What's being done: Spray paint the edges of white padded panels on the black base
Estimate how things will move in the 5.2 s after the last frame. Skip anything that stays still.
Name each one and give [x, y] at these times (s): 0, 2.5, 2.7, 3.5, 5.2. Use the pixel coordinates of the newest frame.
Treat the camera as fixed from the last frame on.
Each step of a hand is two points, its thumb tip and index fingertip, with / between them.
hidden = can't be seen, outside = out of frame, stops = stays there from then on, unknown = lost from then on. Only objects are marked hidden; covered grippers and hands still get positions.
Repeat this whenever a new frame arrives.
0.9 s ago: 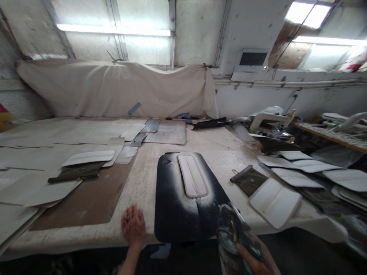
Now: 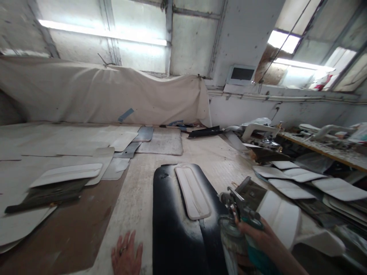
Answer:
spray gun with paint cup: [238, 228] [197, 186] [197, 189] [217, 219] [213, 207]
right hand: [239, 222]/[236, 223] [189, 170]/[191, 172] [190, 173]/[191, 175] [216, 216]/[215, 215] [207, 204]/[205, 203]

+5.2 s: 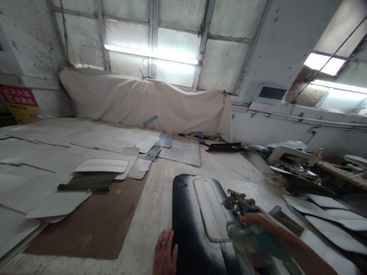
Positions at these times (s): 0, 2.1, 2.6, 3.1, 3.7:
spray gun with paint cup: [247, 228] [116, 191] [122, 188] [126, 188] [126, 188]
black base sheet with cutout: [198, 237] [198, 237] [198, 237] [198, 237] [226, 243]
right hand: [247, 221]/[243, 220] [98, 197]/[112, 178] [108, 203]/[127, 173] [211, 241]/[211, 228] [268, 259]/[258, 247]

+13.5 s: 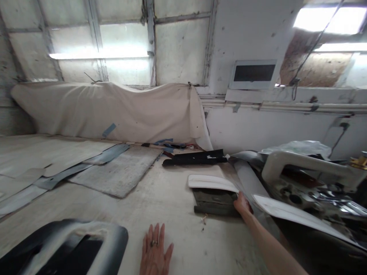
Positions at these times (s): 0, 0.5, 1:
white padded panel with olive fabric: [214, 192] [211, 183] [211, 181]
right hand: [236, 199]/[238, 194] [222, 196]/[216, 190] [210, 192]/[210, 192]

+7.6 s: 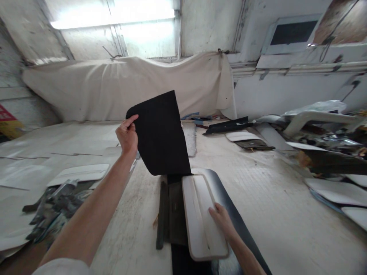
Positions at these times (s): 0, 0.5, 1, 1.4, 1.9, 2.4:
black base sheet with cutout: [178, 167] [178, 167] [170, 170] [174, 204] [177, 252] [180, 247]
white padded panel with olive fabric: [195, 215] [196, 215] [189, 211] [198, 217] [201, 221] [203, 222]
left hand: [133, 125]/[137, 116] [135, 127]/[139, 118] [124, 129]/[126, 120] [121, 219]/[124, 213] outside/[145, 268] outside/[130, 262]
right hand: [210, 208]/[210, 209] [212, 208]/[212, 198] [199, 211]/[195, 205] [208, 210]/[206, 217] [206, 213]/[207, 220] [209, 215]/[209, 223]

